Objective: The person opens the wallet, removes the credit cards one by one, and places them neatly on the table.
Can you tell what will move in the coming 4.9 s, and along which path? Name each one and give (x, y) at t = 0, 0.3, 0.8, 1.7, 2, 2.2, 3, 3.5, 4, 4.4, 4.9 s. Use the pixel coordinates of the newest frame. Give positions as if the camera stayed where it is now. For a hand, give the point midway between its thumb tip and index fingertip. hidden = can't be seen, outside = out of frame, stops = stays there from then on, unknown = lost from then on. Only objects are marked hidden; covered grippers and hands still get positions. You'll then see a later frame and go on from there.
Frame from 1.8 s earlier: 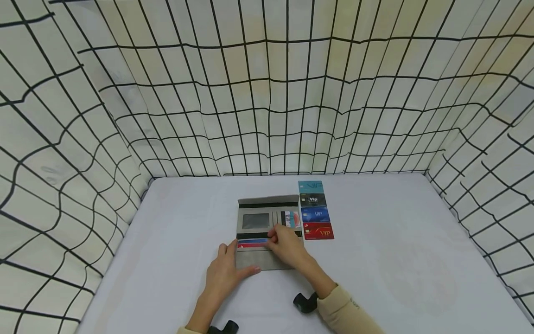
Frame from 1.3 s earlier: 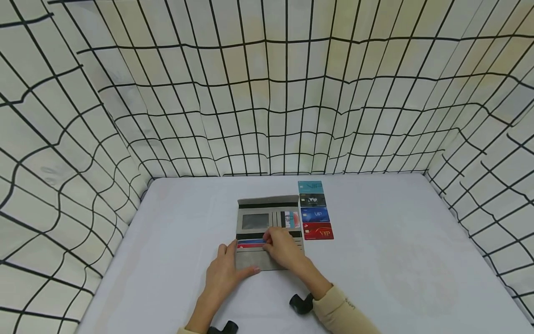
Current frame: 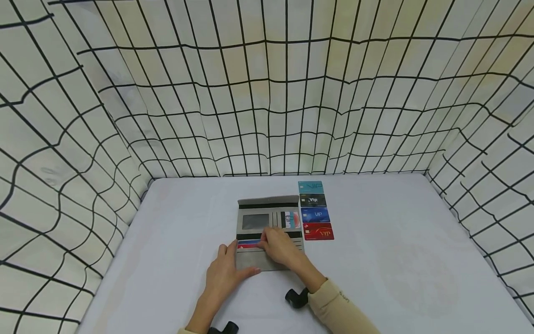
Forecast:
red VIP card: (252, 246) (251, 246) (252, 244) (252, 243) (252, 242) (252, 242) (253, 238) (253, 238) (256, 232) (258, 232) (268, 230)
right hand: (250, 244) (251, 243) (251, 238) (251, 239) (251, 237) (250, 235) (252, 230) (253, 231) (255, 231) (257, 229) (265, 228)

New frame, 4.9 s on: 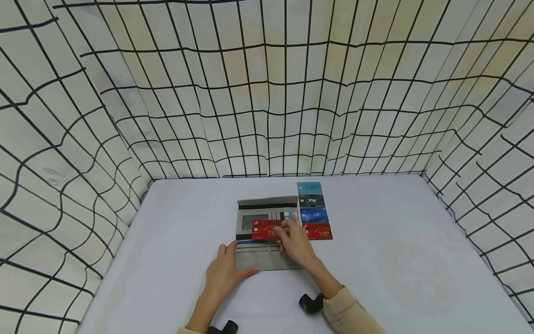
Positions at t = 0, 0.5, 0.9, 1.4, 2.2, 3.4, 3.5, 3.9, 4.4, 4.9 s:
red VIP card: (267, 230) (272, 231) (278, 234) (292, 237) (311, 244) (320, 249) stops
right hand: (265, 228) (270, 225) (278, 231) (292, 234) (313, 240) (321, 247) stops

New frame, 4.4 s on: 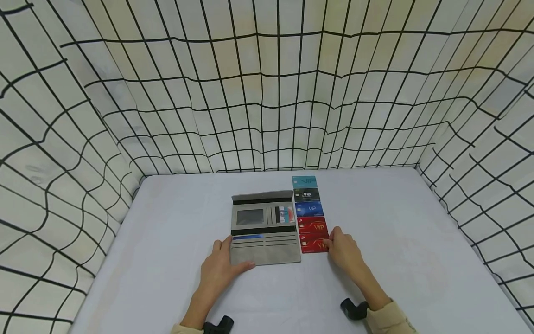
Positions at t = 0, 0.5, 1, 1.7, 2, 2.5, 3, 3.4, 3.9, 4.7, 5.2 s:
right hand: (316, 242) (316, 242) (314, 240) (291, 231) (279, 230) (264, 232) (253, 233) (250, 234) (247, 236) stops

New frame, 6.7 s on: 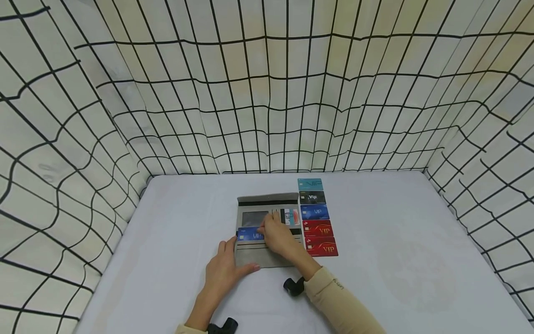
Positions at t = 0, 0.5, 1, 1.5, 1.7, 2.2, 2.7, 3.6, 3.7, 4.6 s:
blue VIP card: (252, 234) (252, 233) (253, 231) (252, 232) (252, 231) (255, 225) (260, 218) (288, 203) (293, 201) (325, 189)
right hand: (250, 228) (250, 230) (251, 226) (253, 229) (253, 227) (255, 225) (260, 220) (290, 202) (295, 201) (327, 189)

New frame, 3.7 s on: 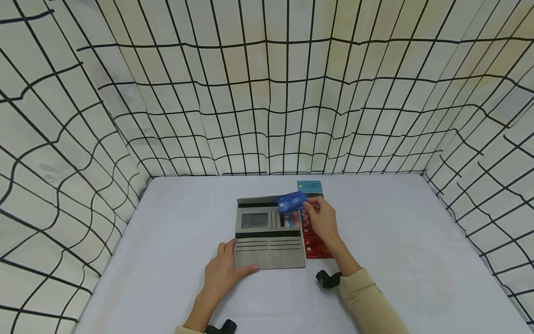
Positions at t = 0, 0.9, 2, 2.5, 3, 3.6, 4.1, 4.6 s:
blue VIP card: (292, 202) (325, 191) (337, 186) stops
right hand: (294, 202) (326, 191) (338, 188) (335, 189) stops

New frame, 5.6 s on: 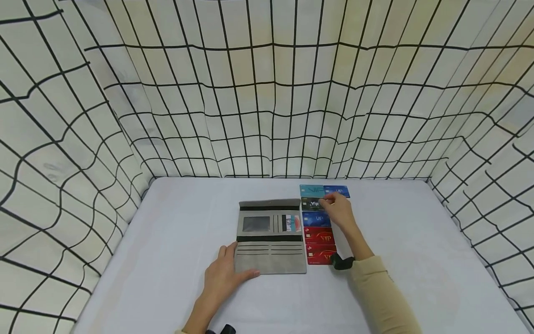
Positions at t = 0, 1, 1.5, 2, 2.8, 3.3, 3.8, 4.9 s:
right hand: (311, 199) (286, 209) (277, 212) (273, 216) (273, 217) (272, 217) (273, 217) (278, 218)

